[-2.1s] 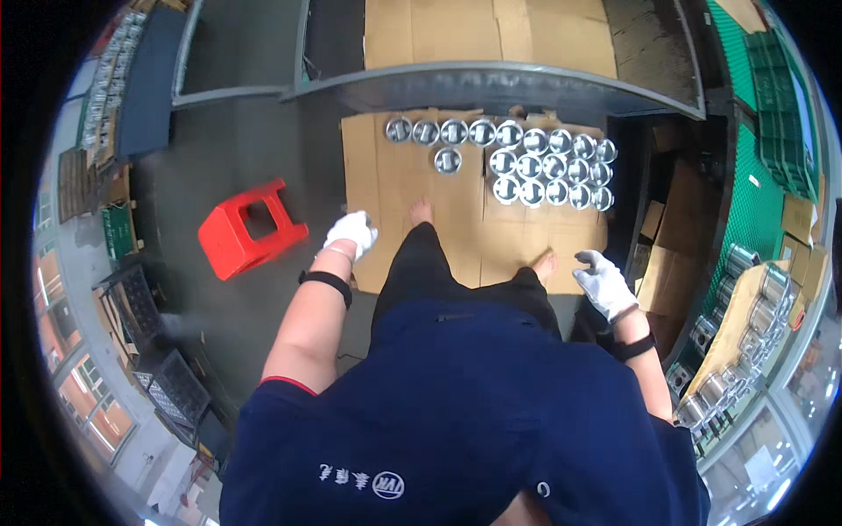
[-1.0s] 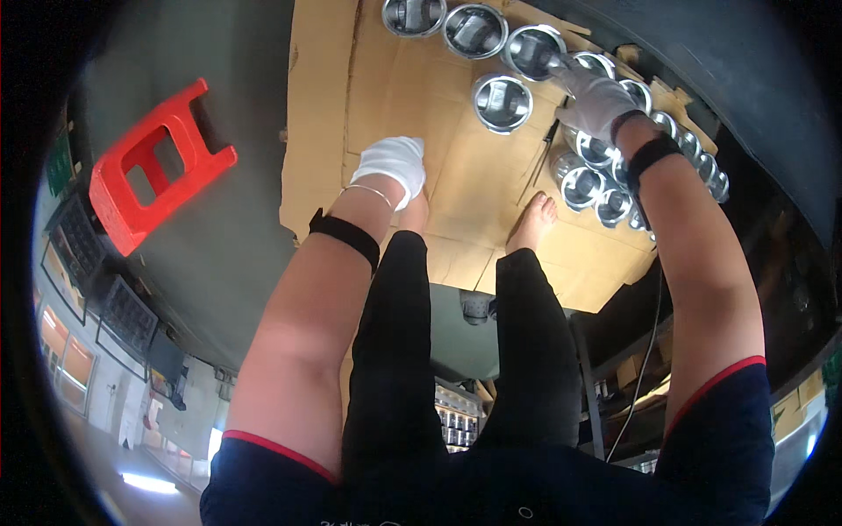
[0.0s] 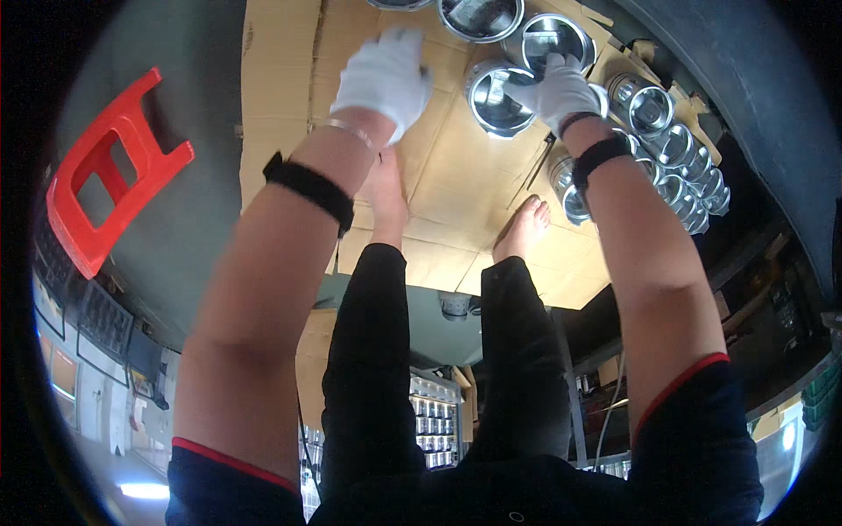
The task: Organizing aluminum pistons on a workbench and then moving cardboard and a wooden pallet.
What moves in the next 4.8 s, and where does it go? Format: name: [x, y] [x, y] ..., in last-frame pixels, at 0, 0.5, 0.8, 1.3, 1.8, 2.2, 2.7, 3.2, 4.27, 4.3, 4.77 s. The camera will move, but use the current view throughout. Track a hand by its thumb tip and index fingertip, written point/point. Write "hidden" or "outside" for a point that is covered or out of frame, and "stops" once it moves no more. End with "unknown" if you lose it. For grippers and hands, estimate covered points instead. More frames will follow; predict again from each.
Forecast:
bunch of three aluminum pistons: [539, 79] [524, 108] [523, 237] [596, 292] [590, 275] [583, 277] [586, 276] [581, 274] [532, 362] [530, 371] [535, 459]
pair of aluminum pistons: [454, 8] [455, 21] [448, 24] [419, 165] [514, 277] [580, 296] [568, 253] [579, 264] stops
large brown cardboard sheet: [401, 131] [401, 131] [401, 131] [401, 131] [401, 131] [401, 131] [401, 131] [401, 131] [486, 401] [485, 425] outside
left hand: [426, 68]/[410, 42] outside outside [411, 155]/[386, 123] [496, 273]/[483, 247] [573, 303]/[566, 278] [553, 261]/[566, 238] [491, 245]/[497, 228] [492, 487]/[498, 477] [490, 503]/[500, 492] unknown
right hand: [511, 91]/[554, 55] [500, 113]/[540, 93] [509, 263]/[533, 227] [587, 300]/[601, 298] [585, 279]/[600, 274] [582, 279]/[597, 272] [579, 281]/[594, 272] [574, 284]/[592, 273] [544, 367]/[537, 358] [544, 375]/[537, 364] [540, 462]/[558, 451]

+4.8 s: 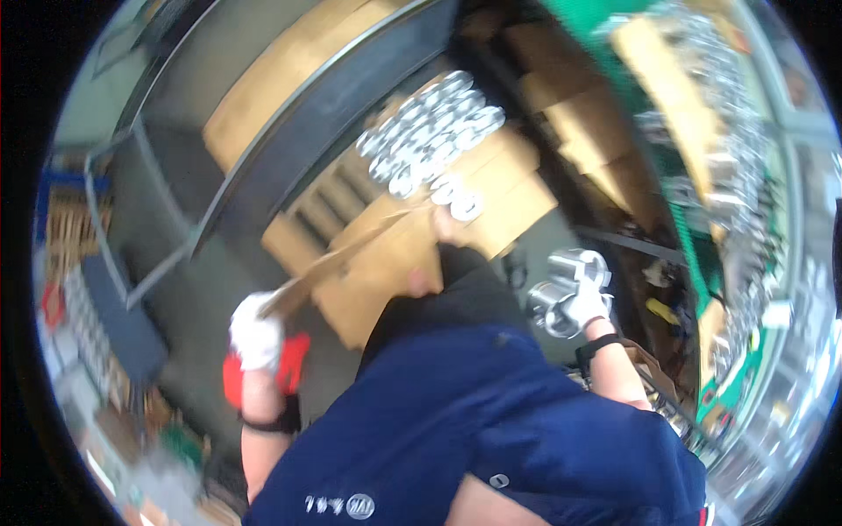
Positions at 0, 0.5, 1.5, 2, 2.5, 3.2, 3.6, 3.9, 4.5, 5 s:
bunch of three aluminum pistons: [568, 292] [655, 156] [678, 97] [668, 56] [744, 104] hidden hidden hidden hidden hidden
large brown cardboard sheet: [345, 256] [312, 194] [355, 75] outside outside [723, 112] [714, 113] [703, 92] stops
left hand: [271, 310]/[276, 299] [220, 270]/[223, 263] [190, 139]/[186, 142] [112, 250]/[115, 221] unknown
right hand: [562, 286]/[576, 267] [670, 159]/[663, 136] [668, 77]/[661, 75] [661, 44]/[662, 39] [723, 99]/[697, 88] [750, 226]/[748, 227] [734, 225]/[732, 238] [740, 182]/[744, 173] [576, 163]/[573, 162] [516, 177]/[521, 178]

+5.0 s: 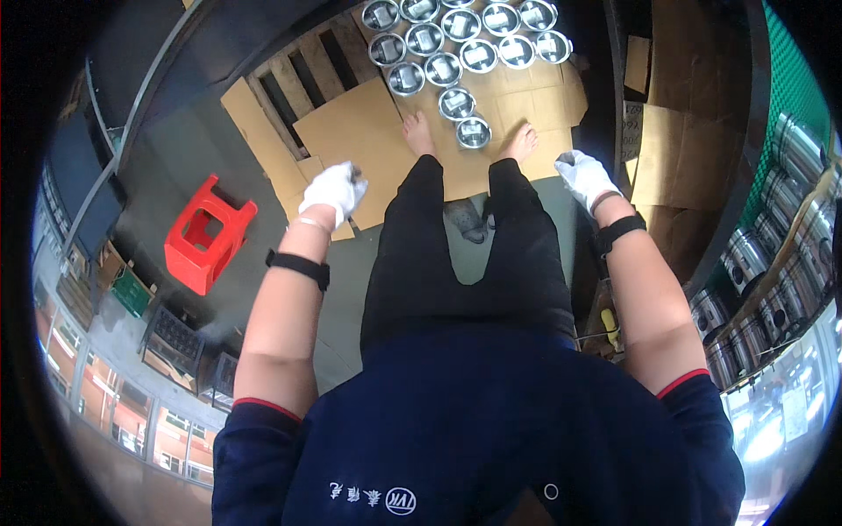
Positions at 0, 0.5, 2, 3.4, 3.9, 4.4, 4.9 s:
bunch of three aluminum pistons: [426, 76] [426, 76] [424, 92] [419, 103] [320, 168] [382, 161] hidden
bunch of three aluminum pistons: [497, 54] [497, 54] [492, 67] [519, 129] [732, 340] [790, 409] [794, 337]
left hand: [362, 182]/[352, 173] [419, 118]/[413, 97] [429, 102]/[431, 87] [425, 109]/[426, 95] [339, 180]/[342, 129] [390, 220]/[371, 14] unknown
right hand: [555, 163]/[560, 162] [511, 140]/[519, 139] [501, 81]/[503, 69] [512, 140]/[514, 120] [692, 343]/[714, 306] [784, 400]/[790, 393] [794, 329]/[797, 324]

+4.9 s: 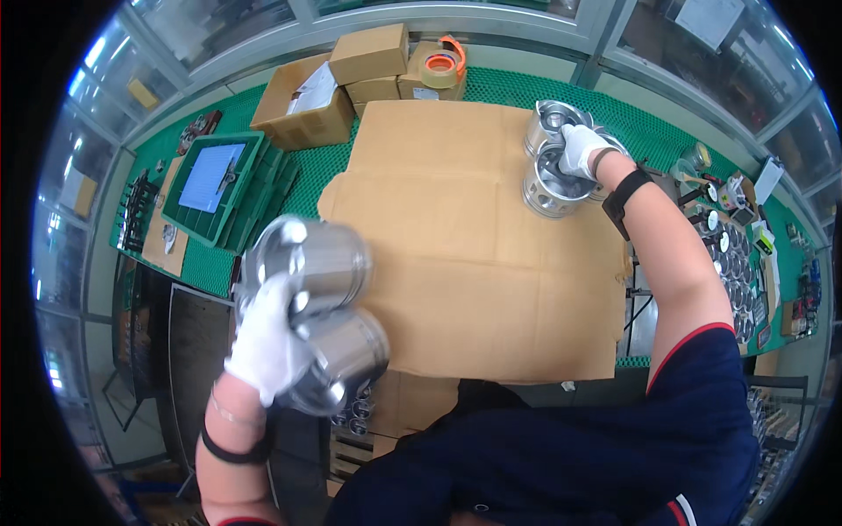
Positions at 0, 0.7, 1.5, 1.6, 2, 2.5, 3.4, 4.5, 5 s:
bunch of three aluminum pistons: [309, 313] [478, 131] hidden hidden hidden hidden hidden hidden hidden
bunch of three aluminum pistons: [343, 421] [343, 421] [343, 421] [343, 421] [343, 421] [347, 422] [355, 424] [361, 437] [340, 490]
bunch of three aluminum pistons: [356, 375] [356, 375] [356, 375] [356, 375] [356, 375] [365, 377] [377, 372] [394, 392] [373, 422]
left hand: [310, 324]/[307, 279] [486, 141]/[486, 117] [325, 469]/[319, 463] [331, 472]/[326, 465] [361, 451]/[358, 448] [361, 415]/[348, 409] [359, 419]/[352, 419] [377, 442]/[363, 441] [359, 496]/[347, 490]
right hand: [562, 157]/[565, 141] [560, 157]/[559, 135] [296, 461]/[286, 434] [300, 451]/[293, 430] [368, 399]/[372, 391] [361, 369]/[360, 363] [376, 376]/[379, 369] [393, 395]/[388, 381] [367, 407]/[370, 407]

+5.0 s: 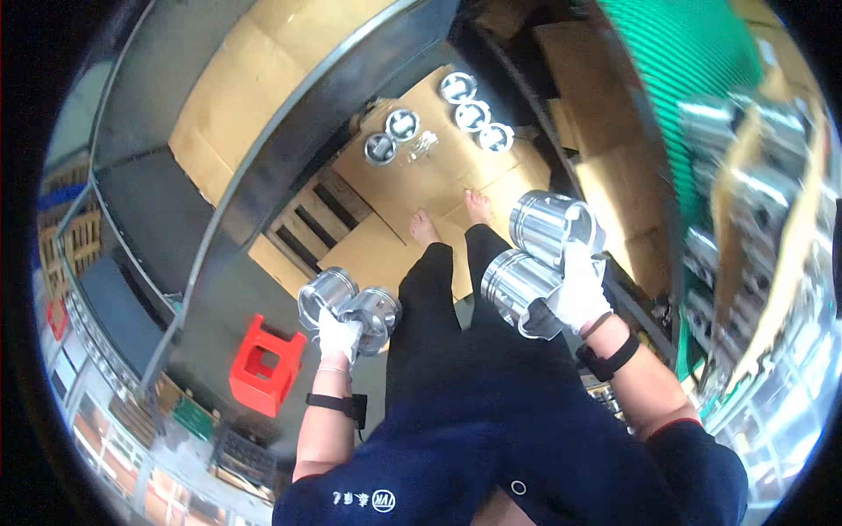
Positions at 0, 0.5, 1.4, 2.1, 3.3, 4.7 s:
bunch of three aluminum pistons: [349, 313] [311, 279] [823, 218] [824, 151] [819, 167] [819, 167]
bunch of three aluminum pistons: [546, 263] [748, 425] [783, 330] [785, 333] [800, 351] [800, 351]
left hand: [358, 324]/[334, 300] [314, 292]/[286, 256] [827, 224]/[824, 185] unknown
right hand: [567, 241]/[545, 233] [727, 422]/[753, 396] [774, 321]/[780, 304] [773, 319]/[779, 307] [781, 348]/[797, 330] [494, 136]/[468, 123]

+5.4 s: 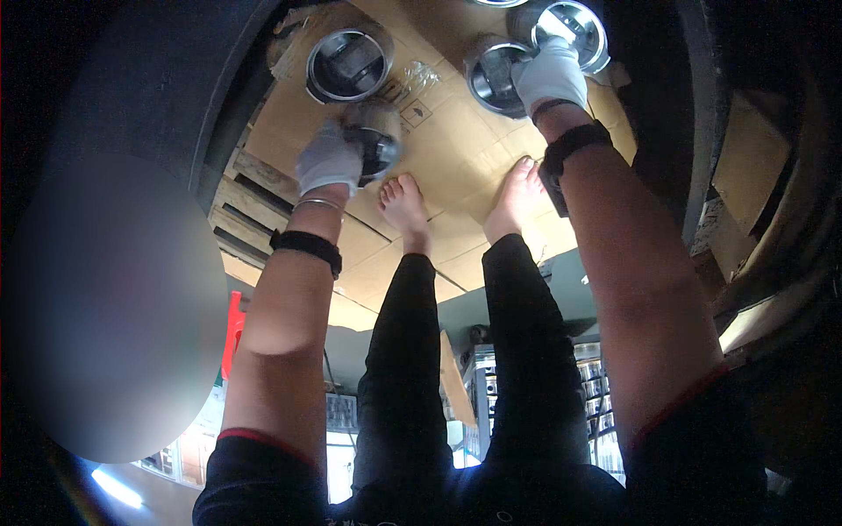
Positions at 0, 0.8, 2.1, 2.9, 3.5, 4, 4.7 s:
pair of aluminum pistons: [358, 103] [381, 96] [257, 471] hidden hidden hidden hidden
bunch of three aluminum pistons: [529, 46] [537, 31] outside hidden hidden hidden hidden
left hand: [351, 134]/[337, 126] [406, 111]/[367, 64] [271, 473]/[216, 442] unknown
right hand: [521, 63]/[544, 53] [515, 52]/[514, 6] outside unknown

